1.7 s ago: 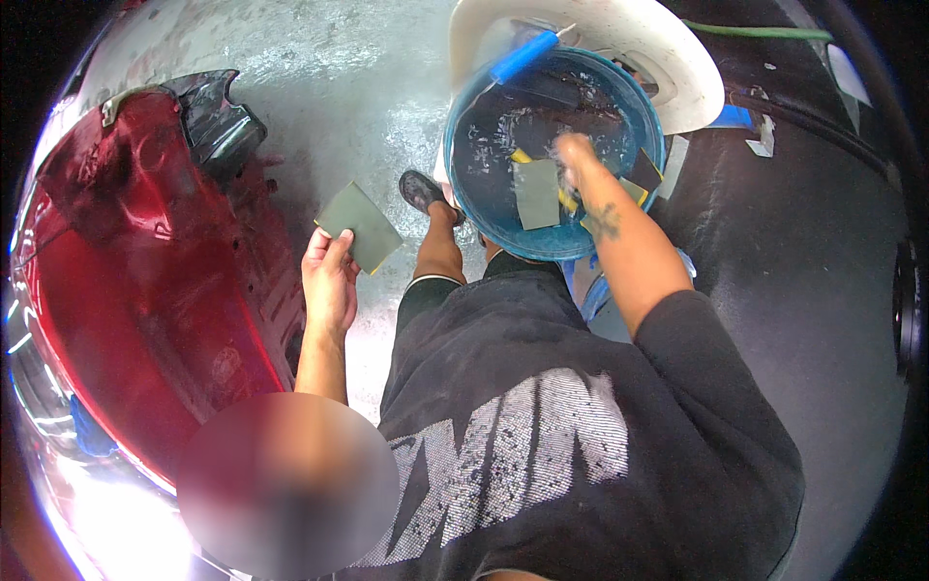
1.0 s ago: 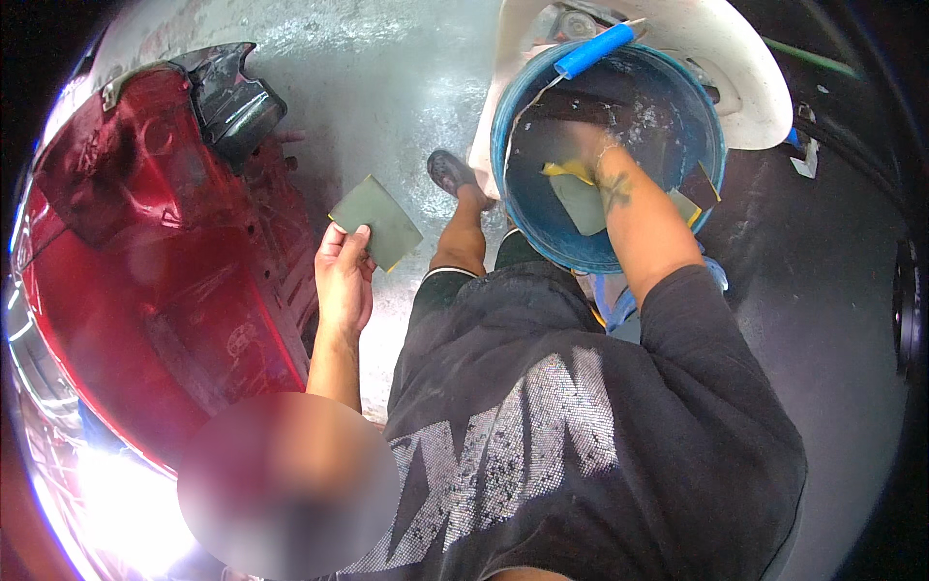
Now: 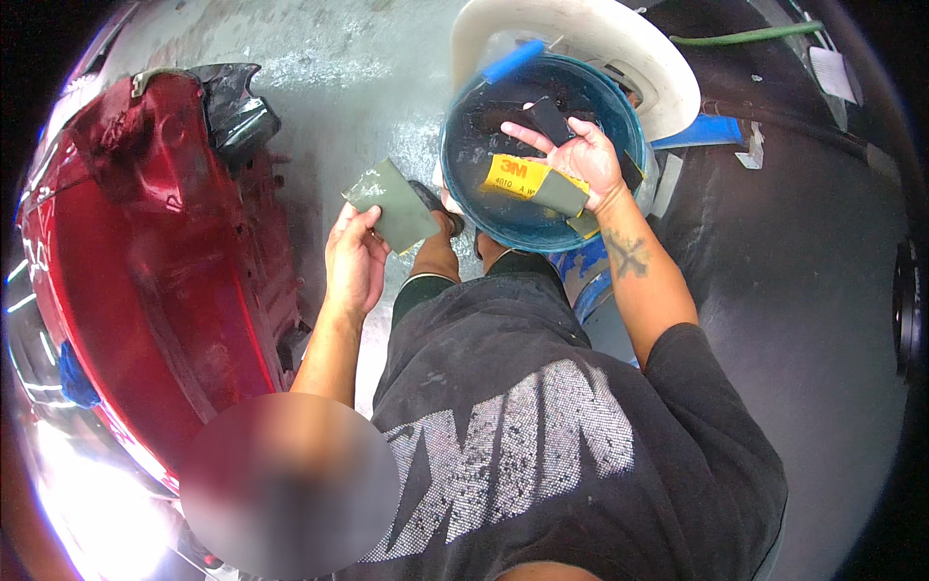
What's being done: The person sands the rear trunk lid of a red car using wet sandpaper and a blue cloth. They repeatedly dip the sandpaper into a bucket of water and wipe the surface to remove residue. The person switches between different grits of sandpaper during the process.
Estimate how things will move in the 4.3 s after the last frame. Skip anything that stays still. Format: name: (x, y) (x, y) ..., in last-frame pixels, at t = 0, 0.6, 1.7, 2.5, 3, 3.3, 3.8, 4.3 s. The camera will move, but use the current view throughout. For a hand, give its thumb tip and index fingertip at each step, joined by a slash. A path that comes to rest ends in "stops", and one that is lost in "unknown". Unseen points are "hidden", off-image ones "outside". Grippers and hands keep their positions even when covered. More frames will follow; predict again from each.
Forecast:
folded gray-green sandpaper: (390, 206) (509, 208) (482, 219) (501, 150) (507, 151) (480, 147) (584, 180) (596, 131)
yellow-backed 2000 grit sandpaper sheet: (539, 184) (543, 157) (512, 140) (568, 173) (563, 194) (553, 178) (589, 213) (540, 102)
small black sanding block: (550, 121) (596, 113) hidden hidden hidden hidden hidden hidden
left hand: (368, 206)/(378, 182) (524, 157)/(521, 165) (497, 175)/(508, 167) (540, 189)/(509, 158) (535, 196)/(525, 171) (505, 161)/(510, 160) (561, 225)/(574, 196) (531, 144)/(524, 122)
right hand: (576, 116)/(525, 106) (619, 123)/(568, 90) (526, 196)/(529, 151) (596, 155)/(579, 142) (603, 175)/(570, 166) (625, 179)/(578, 164) (627, 193)/(596, 161) (596, 146)/(599, 130)

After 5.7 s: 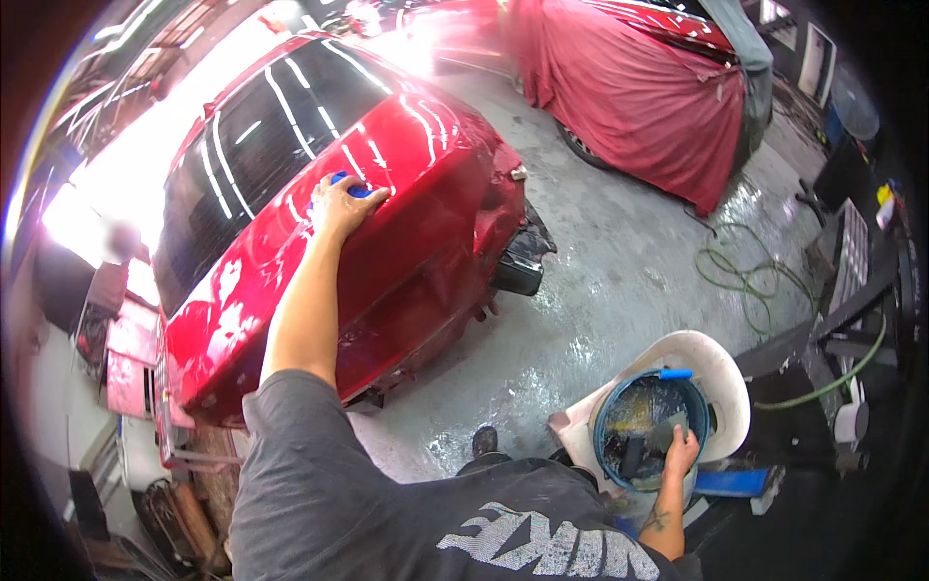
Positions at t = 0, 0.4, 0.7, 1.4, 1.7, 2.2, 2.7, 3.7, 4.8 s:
folded gray-green sandpaper: (669, 433) (686, 427) (681, 470) (684, 443) (695, 461) (674, 449) hidden hidden (431, 138)
blue cloth: (351, 187) (519, 259) (667, 426) (661, 417) (678, 392) (423, 180) (328, 169) (329, 171) (361, 135)
left hand: (389, 191)/(361, 178) (522, 278)/(515, 268) (652, 447)/(663, 421) (670, 429)/(658, 398) (687, 352)/(697, 375) (447, 153)/(467, 146) (355, 182)/(338, 140) (347, 165)/(323, 165) (377, 142)/(367, 126)
right hand: (683, 427)/(683, 426) (690, 437)/(698, 430) (658, 448)/(663, 443) (694, 438)/(699, 440) (703, 455)/(707, 454) (689, 440)/(689, 435) (661, 323)/(661, 320) (512, 101)/(509, 98) (433, 145)/(435, 126)

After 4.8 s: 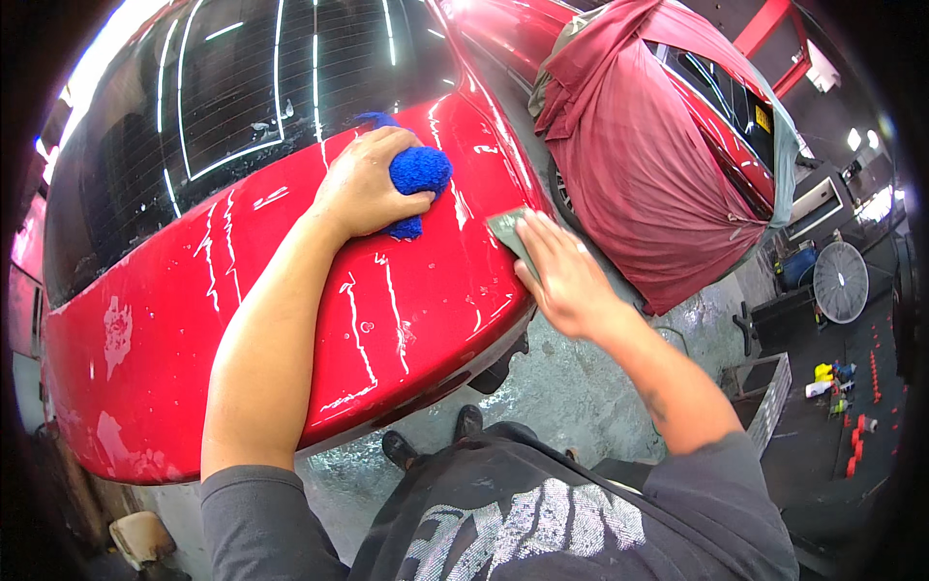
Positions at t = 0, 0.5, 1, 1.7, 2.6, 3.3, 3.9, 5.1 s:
folded gray-green sandpaper: (514, 235) (517, 232) (495, 161) (480, 131) (462, 125) (496, 175) (463, 139) (580, 135)
blue cloth: (414, 177) (421, 175) (426, 171) (425, 169) (419, 171) (424, 168) stops
right hand: (515, 256)/(524, 213) (514, 243)/(524, 202) (497, 186)/(502, 152) (490, 150)/(478, 115) (487, 143)/(472, 111) (505, 195)/(489, 164) (482, 162)/(466, 134) (561, 140)/(567, 125)

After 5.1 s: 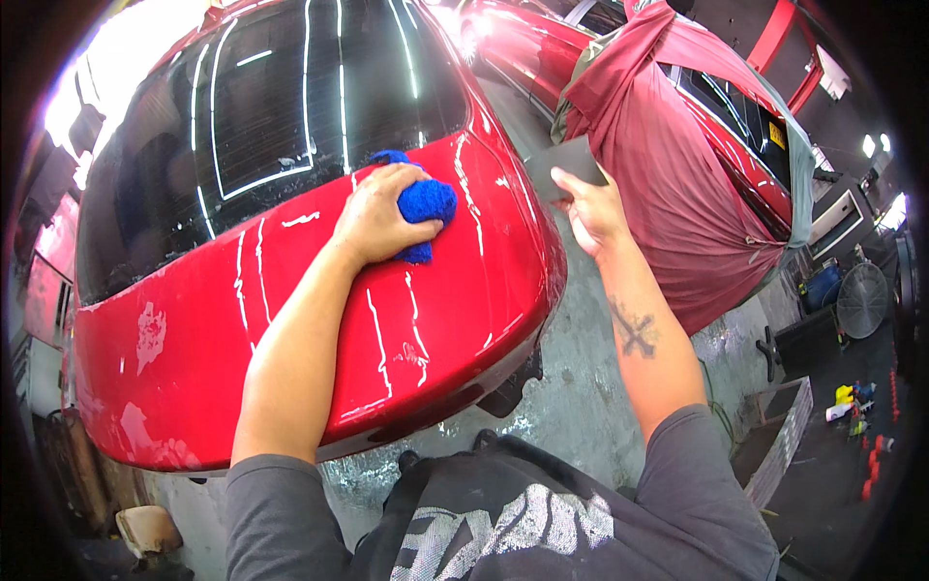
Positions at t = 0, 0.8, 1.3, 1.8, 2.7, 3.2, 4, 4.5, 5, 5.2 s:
folded gray-green sandpaper: (565, 168) (509, 344) (521, 362) (538, 305) (532, 298) (468, 391) (487, 367) (538, 335) (538, 308) (519, 333)
blue cloth: (424, 205) (418, 208) (414, 207) (417, 205) (475, 269) (460, 297) (458, 295) (463, 298) (456, 289) (444, 273)
left hand: (431, 223)/(422, 181) (430, 221)/(420, 179) (426, 225)/(414, 180) (426, 224)/(412, 179) (476, 293)/(477, 250) (467, 319)/(468, 271) (473, 321)/(470, 267) (470, 318)/(470, 270) (460, 307)/(460, 262) (450, 287)/(445, 246)
right hand: (547, 174)/(553, 160) (508, 367)/(510, 316) (511, 363)/(533, 322) (520, 342)/(541, 302) (521, 314)/(545, 272) (461, 386)/(503, 349) (480, 369)/(516, 341) (517, 356)/(539, 321) (522, 313)/(534, 277) (508, 345)/(514, 305)

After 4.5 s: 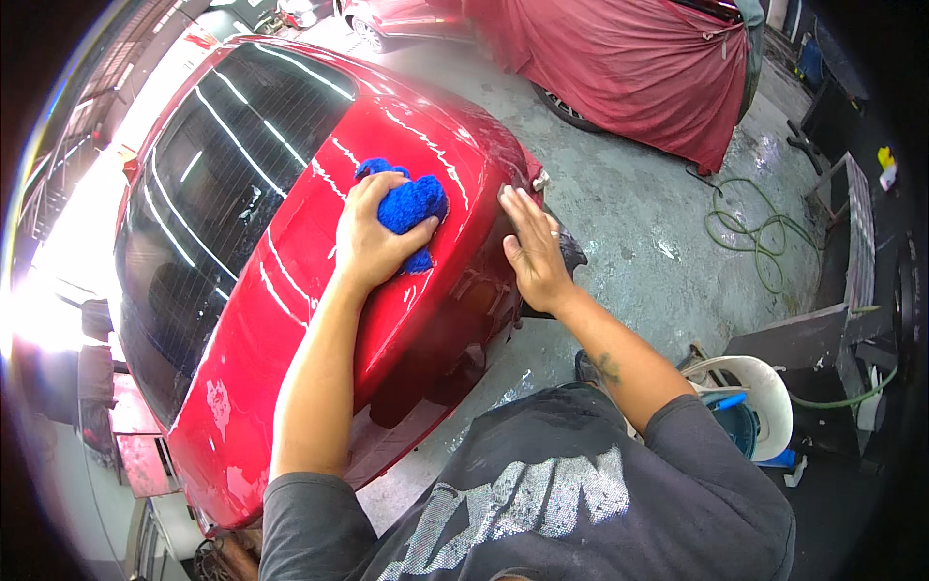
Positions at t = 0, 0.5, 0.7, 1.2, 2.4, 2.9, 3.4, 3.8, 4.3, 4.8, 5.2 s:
folded gray-green sandpaper: (507, 200) (489, 176) (479, 207) (464, 199) (443, 325) (434, 357) (456, 276) (475, 207) (477, 201) (479, 157) (626, 187)
blue cloth: (411, 208) (401, 205) (384, 199) (379, 191) (373, 197) (377, 192) (376, 194) (383, 190) (387, 186) (375, 194) (409, 212)
left hand: (428, 221)/(403, 182) (414, 217)/(390, 182) (397, 206)/(370, 179) (391, 198)/(366, 176) (388, 202)/(363, 178) (390, 197)/(361, 175) (392, 199)/(364, 175) (395, 199)/(370, 175) (397, 194)/(374, 169) (392, 200)/(366, 171) (445, 237)/(414, 187)
right hand: (501, 231)/(500, 187) (477, 189)/(466, 153) (479, 224)/(457, 185) (469, 228)/(445, 196) (454, 316)/(430, 275) (436, 351)/(431, 301) (460, 255)/(462, 207) (469, 235)/(463, 190) (474, 235)/(461, 198) (487, 176)/(484, 150) (634, 167)/(644, 147)

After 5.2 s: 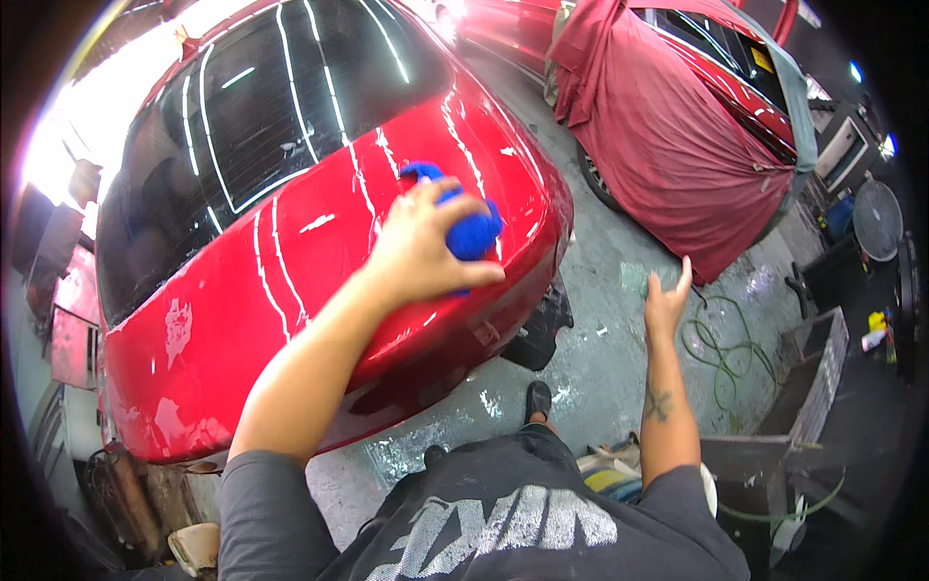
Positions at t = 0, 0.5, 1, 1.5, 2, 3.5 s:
folded gray-green sandpaper: (643, 280) (649, 241) (578, 137) (514, 201) (485, 165) (457, 132)
blue cloth: (467, 228) (469, 101) (457, 176) (272, 220) (264, 224) (272, 215)
left hand: (491, 266)/(481, 208) (490, 112)/(469, 97) (471, 189)/(451, 161) (283, 222)/(261, 211) (278, 227)/(258, 214) (285, 219)/(267, 204)
right hand: (657, 267)/(672, 252) (648, 232)/(650, 231) (573, 138)/(585, 135) (545, 223)/(516, 178) (496, 176)/(489, 144) (476, 156)/(462, 132)

